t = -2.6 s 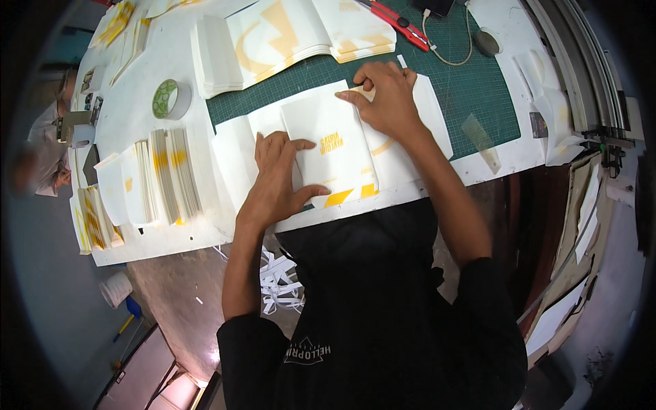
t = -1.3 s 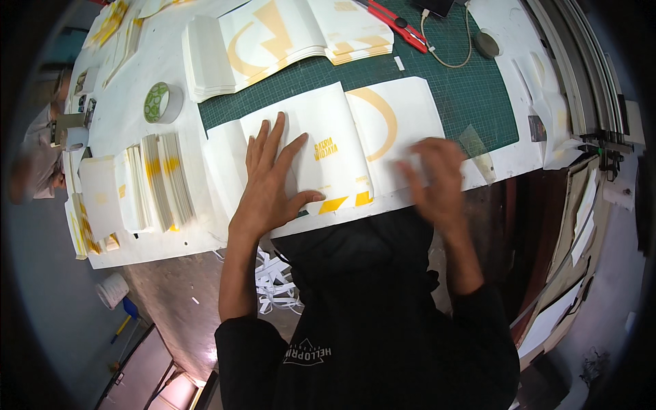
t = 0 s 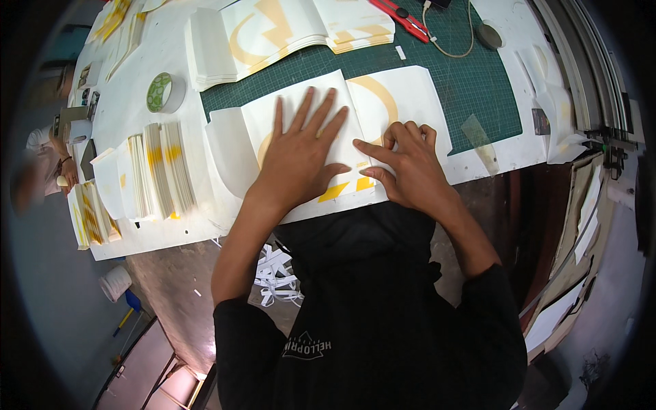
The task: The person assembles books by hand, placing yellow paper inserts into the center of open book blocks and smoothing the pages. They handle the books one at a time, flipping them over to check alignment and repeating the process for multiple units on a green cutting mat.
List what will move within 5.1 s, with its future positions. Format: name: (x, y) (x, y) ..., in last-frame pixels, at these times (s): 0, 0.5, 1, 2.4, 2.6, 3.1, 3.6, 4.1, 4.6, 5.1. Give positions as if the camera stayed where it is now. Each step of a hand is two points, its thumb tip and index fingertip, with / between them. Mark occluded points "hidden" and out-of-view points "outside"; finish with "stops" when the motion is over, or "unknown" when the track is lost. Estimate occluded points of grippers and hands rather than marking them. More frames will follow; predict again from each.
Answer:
clear plastic scraper strip: (480, 143) (480, 143) (480, 143) (375, 160) (371, 159) (368, 153) (348, 56) (347, 59) (367, 173) (476, 135)
left hand: (339, 169)/(342, 108) (351, 174)/(348, 100) (354, 175)/(336, 91) unknown
right hand: (369, 173)/(359, 147) (370, 169)/(360, 146) (349, 89)/(358, 63) (379, 172)/(379, 147) (378, 174)/(377, 147) (378, 169)/(377, 140) (355, 70)/(357, 46) (355, 75)/(354, 57) (396, 182)/(381, 174) (465, 141)/(471, 128)

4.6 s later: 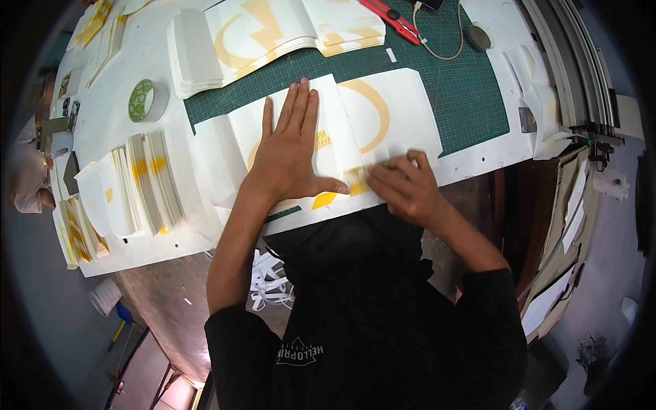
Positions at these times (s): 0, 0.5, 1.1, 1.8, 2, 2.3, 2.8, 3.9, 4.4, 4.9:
red utility knife: (391, 17) (391, 17) (391, 17) (391, 17) (391, 17) (391, 17) hidden (354, 2) (377, 12) (377, 12)
clear plastic scraper strip: (362, 178) (469, 138) (483, 140) stops
white sheet with yellow lightning print: (304, 145) (306, 150) (309, 153) (318, 140) (324, 132) (319, 119) (278, 13) (272, 21) stops
white sheet with yellow lightning print: (374, 123) (374, 123) (374, 123) (374, 123) (374, 123) (374, 123) (374, 123) (374, 123) (343, 133) (348, 134)
left hand: (344, 194)/(311, 93) (313, 163)/(254, 110) (293, 146)/(337, 130) (386, 176)/(374, 126) (365, 184)/(321, 136) (294, 150)/(228, 143) (236, 53)/(242, 17) (309, 50)/(309, 22) (316, 87)/(311, 53) (326, 114)/(319, 86)
right hand: (387, 185)/(372, 177) (455, 142)/(461, 129) (354, 189)/(371, 131) (412, 142)/(413, 127) (424, 168)/(420, 151) (453, 194)/(442, 166) (362, 13)/(369, 1) (370, 23)/(377, 12) (396, 91)/(393, 65) (396, 97)/(397, 72)

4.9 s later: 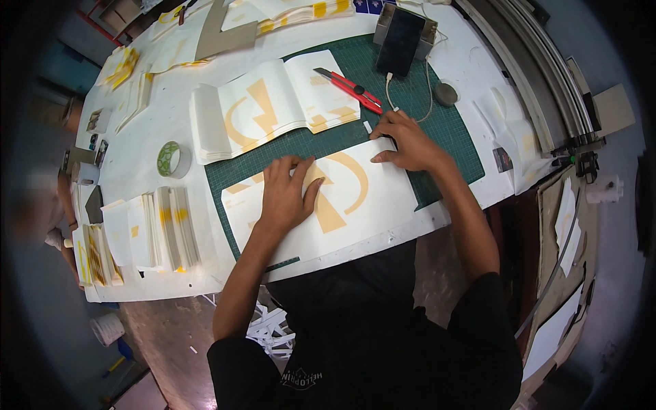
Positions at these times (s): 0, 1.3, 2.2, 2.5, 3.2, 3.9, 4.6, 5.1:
left hand: (318, 182)/(311, 159) (318, 182)/(310, 158) (319, 183)/(312, 160) (316, 181)/(310, 158) (325, 194)/(325, 173) (324, 196)/(325, 178) (325, 201)/(326, 182) (325, 203)/(324, 182)
right hand: (377, 163)/(376, 140) (376, 164)/(381, 138) (397, 199)/(406, 190) (367, 228)/(367, 205) (360, 211)/(358, 196) (352, 215)/(349, 198) (347, 201)/(345, 179) (344, 203)/(344, 181)

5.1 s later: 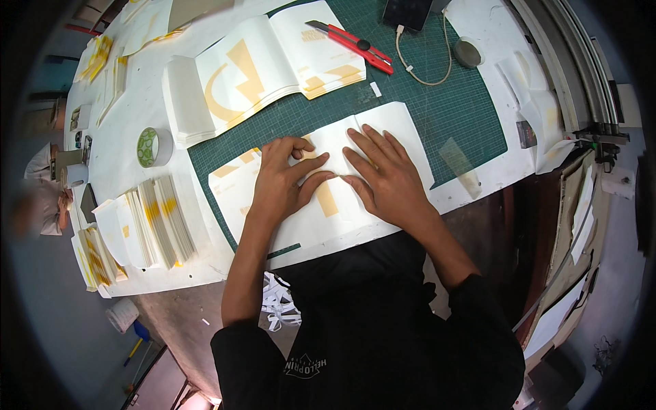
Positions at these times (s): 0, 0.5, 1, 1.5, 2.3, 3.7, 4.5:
left hand: (328, 178)/(326, 155) (333, 178)/(331, 155) (333, 177)/(331, 155) (337, 158)/(331, 144) (345, 144)/(339, 128) (340, 132)/(332, 113) (361, 155)/(364, 126)
right hand: (350, 179)/(349, 152) (354, 177)/(354, 150) (353, 177)/(354, 149) (356, 175)/(356, 150) (361, 169)/(359, 149) (378, 224)/(388, 185) (408, 187)/(429, 171)

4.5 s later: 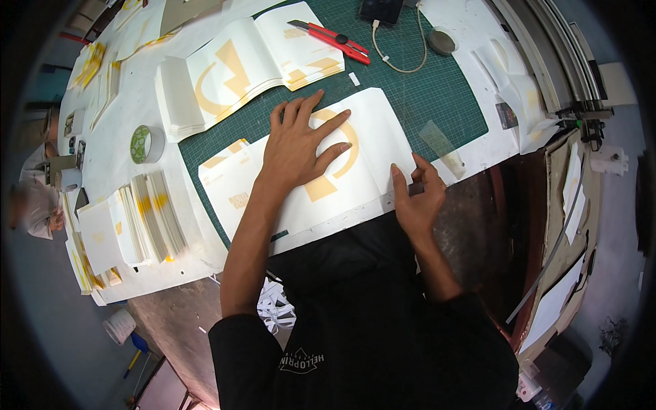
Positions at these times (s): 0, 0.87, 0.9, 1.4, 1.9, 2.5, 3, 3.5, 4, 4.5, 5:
white sheet with yellow lightning print: (306, 170) (316, 157) (316, 156) (302, 263) (318, 236) (249, 115) (304, 174) (309, 173) (312, 174) (308, 173) (297, 181)
left hand: (344, 143)/(345, 115) (316, 96)/(309, 98) (311, 94)/(305, 98) (159, 237)/(196, 214) (237, 177)/(237, 134) (126, 121)/(140, 107) (239, 233)/(220, 230) (321, 170)/(310, 151) (315, 176)/(298, 154) (305, 172)/(282, 144) (291, 180)/(275, 159)
right hand: (392, 172)/(412, 156) (418, 157)/(417, 146) (422, 156)/(420, 144) (438, 176)/(435, 157) (457, 191)/(434, 124) (361, 192)/(357, 176) (388, 141)/(394, 141) (391, 141)/(395, 140) (391, 165)/(404, 157) (384, 188)/(393, 169) (328, 233)/(318, 213)

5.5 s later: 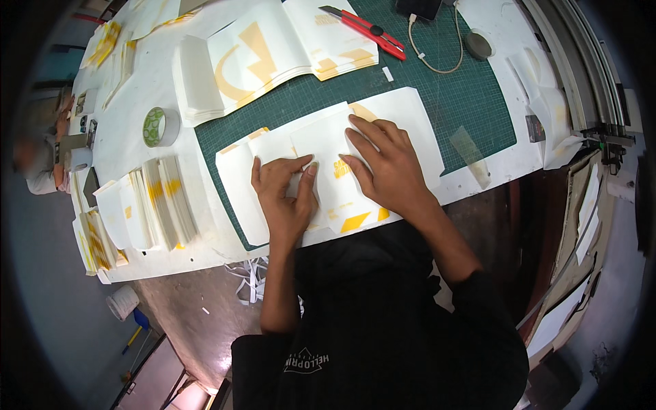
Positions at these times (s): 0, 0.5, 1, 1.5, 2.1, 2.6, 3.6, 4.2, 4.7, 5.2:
left hand: (312, 169)/(310, 160) (301, 169)/(304, 162) (301, 169)/(302, 161) (299, 168)/(301, 161) (295, 164)/(299, 156) unknown
right hand: (349, 159)/(351, 135) (344, 157)/(349, 135) (344, 156)/(348, 139) (352, 168)/(349, 136) (369, 199)/(346, 139) (374, 198)/(348, 138) (376, 197)/(349, 129) (376, 195)/(349, 125) (376, 195)/(349, 121) (377, 197)/(351, 128)

